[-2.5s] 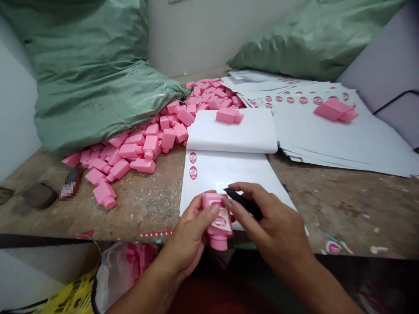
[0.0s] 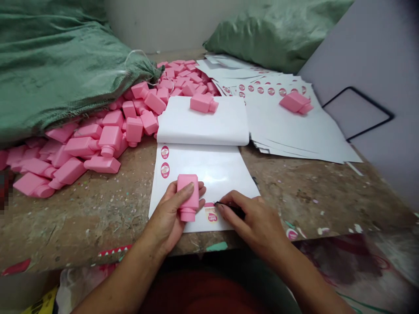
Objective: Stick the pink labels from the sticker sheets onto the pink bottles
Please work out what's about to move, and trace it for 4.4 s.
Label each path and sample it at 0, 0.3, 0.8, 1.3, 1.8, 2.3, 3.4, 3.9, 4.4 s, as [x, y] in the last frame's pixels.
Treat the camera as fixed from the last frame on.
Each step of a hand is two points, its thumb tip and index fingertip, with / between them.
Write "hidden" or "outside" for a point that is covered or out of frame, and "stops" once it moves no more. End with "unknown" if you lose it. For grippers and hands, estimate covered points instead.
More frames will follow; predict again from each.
black tweezers: [232, 208] [229, 233] [240, 218] [229, 219] [226, 215] [224, 213] [231, 204] [248, 207] [262, 209]
pink bottle: [188, 195] [184, 192] [196, 217] [199, 227] [199, 227] [199, 226] [171, 252] hidden hidden
pink bottle: [67, 173] [67, 173] [67, 173] [67, 173] [67, 173] [67, 173] [67, 173] [73, 170] [117, 180]
pink and cream label: [211, 213] [211, 213] [216, 227] [208, 226] [205, 221] [204, 220] [174, 244] hidden hidden
left hand: [193, 182]/[192, 179] [187, 180]/[189, 177] [194, 197]/[194, 188] [174, 196]/[195, 193] [177, 198]/[194, 195] [181, 198]/[193, 194] [174, 287]/[174, 213] [69, 179]/[69, 167] [118, 174]/[117, 163]
right hand: [222, 203]/[222, 208] [219, 230]/[210, 210] [219, 217]/[227, 199] [209, 216]/[219, 198] [208, 212]/[216, 195] [205, 210]/[212, 194] [213, 203]/[214, 202] unknown

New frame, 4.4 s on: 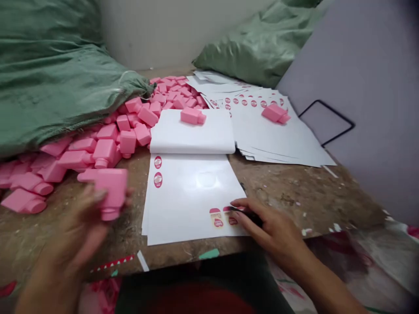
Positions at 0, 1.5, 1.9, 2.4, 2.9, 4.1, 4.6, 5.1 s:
black tweezers: [247, 214] [279, 268] [242, 220] [231, 216] [225, 216] hidden hidden [271, 207]
pink bottle: [110, 192] [193, 195] [202, 222] [201, 224] [198, 222] outside hidden hidden
pink bottle: [31, 183] [31, 183] [31, 183] [31, 183] [31, 183] [31, 183] [85, 191] [147, 199]
pink and cream label: [217, 218] [236, 252] [217, 233] [207, 224] [203, 220] hidden hidden hidden
left hand: [111, 187]/[110, 176] [201, 194]/[195, 183] [183, 198]/[200, 195] [179, 199]/[197, 194] [205, 214]/[194, 197] [71, 313]/[91, 250] unknown
right hand: [234, 210]/[230, 208] [249, 275]/[236, 248] [218, 219]/[226, 207] [211, 213]/[217, 205] [211, 212]/[211, 202] unknown

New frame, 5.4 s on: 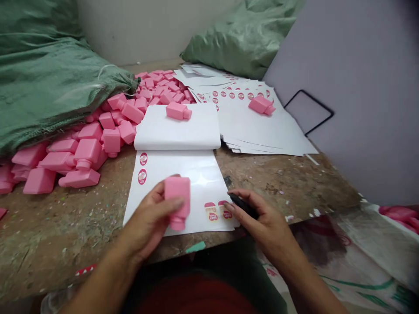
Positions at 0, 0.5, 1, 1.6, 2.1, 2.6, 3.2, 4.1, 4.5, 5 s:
black tweezers: [244, 206] [233, 206] [230, 206] [237, 210] [245, 216] [220, 219] [217, 217] [225, 214] [221, 209] [220, 223]
pink bottle: [177, 201] [211, 232] [212, 231] [180, 199] [182, 212] [190, 225] [189, 223] [191, 231] [190, 239] [182, 239]
pink and cream label: [211, 212] [211, 212] [211, 212] [207, 210] [223, 223] [196, 230] [197, 228] [192, 229] [190, 237] [182, 236]
left hand: [190, 194]/[187, 180] [201, 239]/[214, 215] [205, 240]/[215, 215] [194, 194]/[190, 189] [193, 200]/[189, 192] [164, 194]/[188, 191] [182, 202]/[188, 191] [204, 230]/[190, 195] [205, 277]/[189, 199] [185, 269]/[181, 200]
right hand: [227, 202]/[226, 197] [225, 200]/[221, 203] [222, 201]/[223, 207] [218, 237]/[208, 214] [222, 216]/[227, 209] [199, 216]/[204, 208] [200, 214]/[202, 210] [202, 216]/[208, 216] [199, 209]/[203, 212] [208, 221]/[198, 216]

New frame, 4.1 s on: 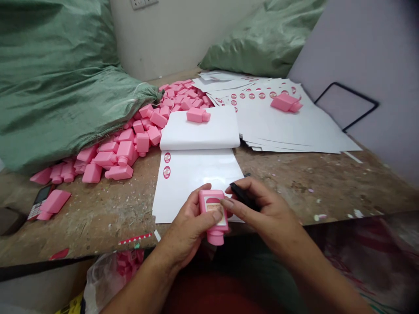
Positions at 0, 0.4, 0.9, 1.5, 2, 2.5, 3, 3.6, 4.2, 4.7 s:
black tweezers: [245, 197] [241, 195] [240, 207] [234, 209] [232, 209] [235, 204] [236, 208] [241, 207] [254, 211] [246, 213]
pink bottle: [213, 215] [212, 223] [205, 223] [203, 216] [205, 211] [205, 209] [208, 212] [211, 213] [215, 221] [218, 222]
pink and cream label: [214, 210] [212, 218] [206, 217] [207, 215] [210, 214] [210, 210] [213, 214] [217, 216] [217, 218] [220, 221]
left hand: [225, 210]/[212, 186] [227, 246]/[211, 191] [209, 240]/[204, 191] [211, 231]/[199, 186] [214, 224]/[196, 185] [214, 222]/[197, 183] [218, 228]/[204, 188] [224, 232]/[207, 191] [229, 234]/[206, 193] [233, 244]/[210, 194]
right hand: [223, 198]/[229, 200] [221, 194]/[224, 199] [229, 203]/[219, 201] [220, 205]/[217, 206] [224, 205]/[217, 198] [223, 200]/[219, 200] [223, 198]/[226, 207] [222, 205]/[224, 211] [230, 209]/[227, 203] [227, 207]/[225, 212]

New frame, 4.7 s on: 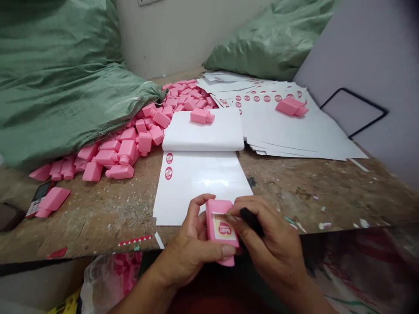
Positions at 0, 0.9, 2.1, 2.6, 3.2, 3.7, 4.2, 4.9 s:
black tweezers: [251, 221] [252, 215] [251, 210] [242, 212] [240, 212] [238, 211] [237, 212] [248, 216]
pink bottle: [222, 229] [217, 224] [207, 221] [211, 223] [212, 222] [212, 222] [213, 223] [211, 230]
pink and cream label: [224, 228] [221, 226] [229, 221] [219, 224] [217, 221] [217, 221] [217, 222] [214, 229]
left hand: [238, 253]/[213, 199] [235, 244]/[209, 195] [211, 214]/[200, 193] [191, 195]/[205, 194] [194, 198]/[206, 194] [195, 199]/[205, 195] [204, 203]/[206, 196] [220, 220]/[208, 201]
right hand: [231, 212]/[229, 218] [228, 217]/[226, 218] [225, 212]/[230, 213] [221, 209]/[222, 197] [222, 206]/[222, 196] [221, 206]/[221, 195] [222, 207]/[220, 196] [225, 215]/[223, 205]

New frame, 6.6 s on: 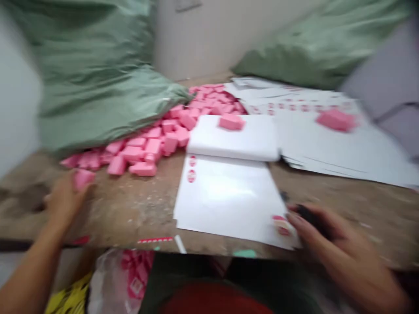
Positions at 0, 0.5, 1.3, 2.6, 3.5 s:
black tweezers: [313, 222] [322, 234] [320, 236] [310, 235] [299, 223]
pink bottle: [83, 180] [281, 216] [313, 247] [306, 249] [311, 250]
left hand: [102, 179]/[91, 168] [284, 237]/[274, 214] [264, 261]/[282, 248] [267, 260]/[287, 243] [269, 267]/[290, 256]
right hand: [290, 214]/[283, 208] [309, 227]/[300, 223] [309, 227]/[296, 223] [302, 225]/[291, 225] [298, 217]/[292, 221]

